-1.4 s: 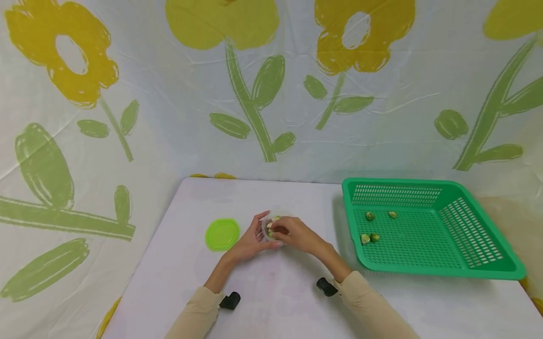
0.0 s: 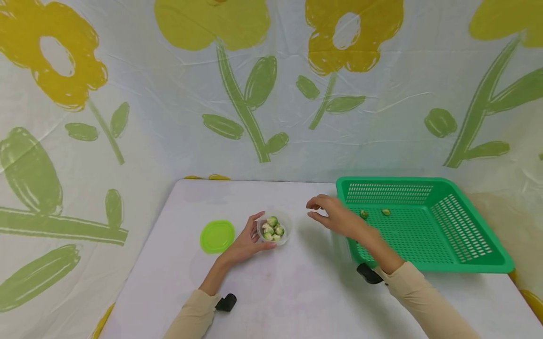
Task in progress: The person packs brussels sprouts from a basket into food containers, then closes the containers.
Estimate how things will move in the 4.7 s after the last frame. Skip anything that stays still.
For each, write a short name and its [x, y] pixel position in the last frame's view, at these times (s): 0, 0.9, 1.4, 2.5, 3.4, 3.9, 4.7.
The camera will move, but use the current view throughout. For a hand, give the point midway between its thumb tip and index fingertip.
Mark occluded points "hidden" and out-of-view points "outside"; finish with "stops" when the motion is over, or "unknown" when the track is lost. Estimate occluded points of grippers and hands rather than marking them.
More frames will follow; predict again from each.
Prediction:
brussels sprout: [364, 215] [364, 215] [364, 215] [362, 210] [364, 205] [362, 199] [351, 198]
right hand: [309, 214] [343, 195] [354, 196] [359, 214] [361, 210] [360, 203] [352, 198]

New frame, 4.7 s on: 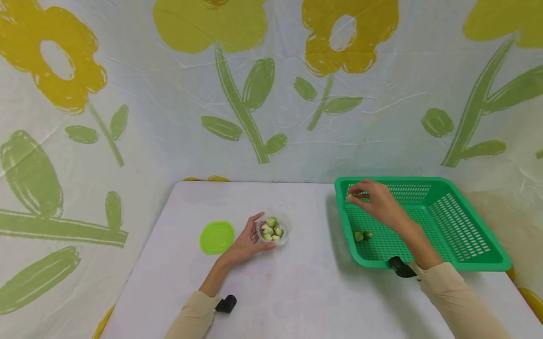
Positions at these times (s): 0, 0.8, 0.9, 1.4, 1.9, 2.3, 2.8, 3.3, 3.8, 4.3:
brussels sprout: [350, 198] [331, 201] [327, 202] [312, 205] [295, 212] [287, 218] [281, 222] stops
right hand: [350, 198] [332, 204] [328, 206] [312, 209] [293, 215] [285, 220] [278, 226] [277, 229] [280, 227] [281, 227]

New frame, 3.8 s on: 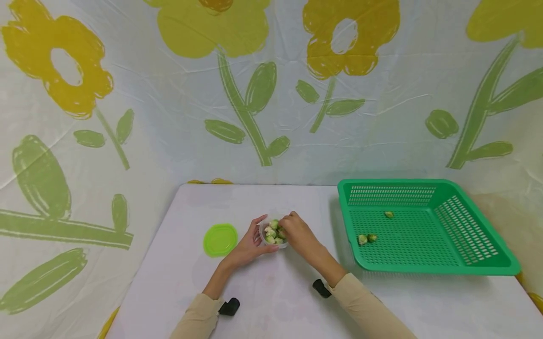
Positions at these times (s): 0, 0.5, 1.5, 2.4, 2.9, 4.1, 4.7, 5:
right hand: [283, 229] [284, 229] [295, 226] [330, 214] [349, 214] [366, 230] [368, 239] [369, 241]

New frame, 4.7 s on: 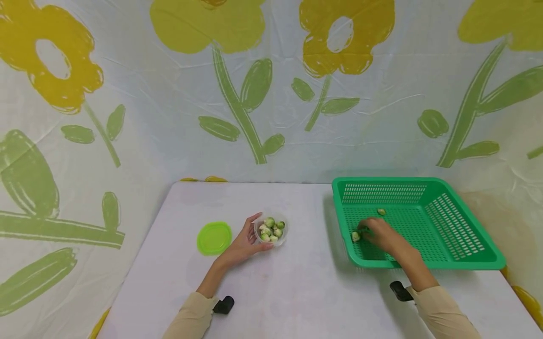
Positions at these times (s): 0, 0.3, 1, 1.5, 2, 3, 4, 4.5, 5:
brussels sprout: [365, 234] [365, 233] [362, 224] [356, 213] [345, 207] [316, 205] [289, 213] [278, 220] [271, 226]
right hand: [361, 236] [362, 238] [360, 228] [356, 217] [346, 209] [317, 209] [288, 216] [277, 221] [270, 227]

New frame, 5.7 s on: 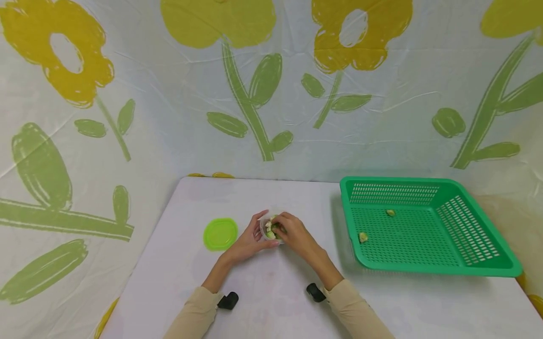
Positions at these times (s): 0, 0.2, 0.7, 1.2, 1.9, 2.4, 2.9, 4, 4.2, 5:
pale brussels sprout: [363, 236] [363, 236] [363, 236] [363, 236] [363, 236] [363, 236] [363, 236] [363, 235] [363, 235] [365, 225]
right hand: [273, 228] [273, 228] [275, 227] [284, 224] [318, 211] [341, 210] [358, 214] [360, 239] [360, 240] [364, 229]

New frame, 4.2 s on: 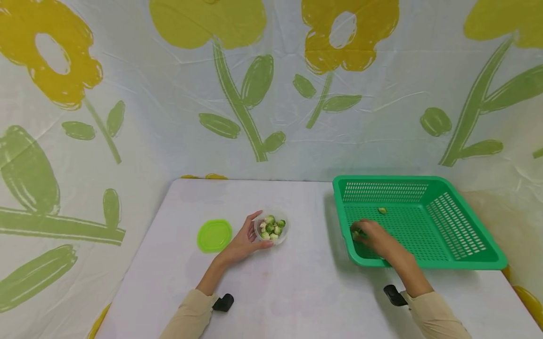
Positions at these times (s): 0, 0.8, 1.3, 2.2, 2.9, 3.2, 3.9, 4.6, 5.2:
pale brussels sprout: [356, 234] [357, 224] [358, 210] [323, 203] [297, 210] [288, 214] [279, 222] [278, 227] [277, 229]
right hand: [354, 238] [357, 227] [359, 212] [325, 207] [296, 212] [288, 216] [279, 225] [278, 230] [278, 232]

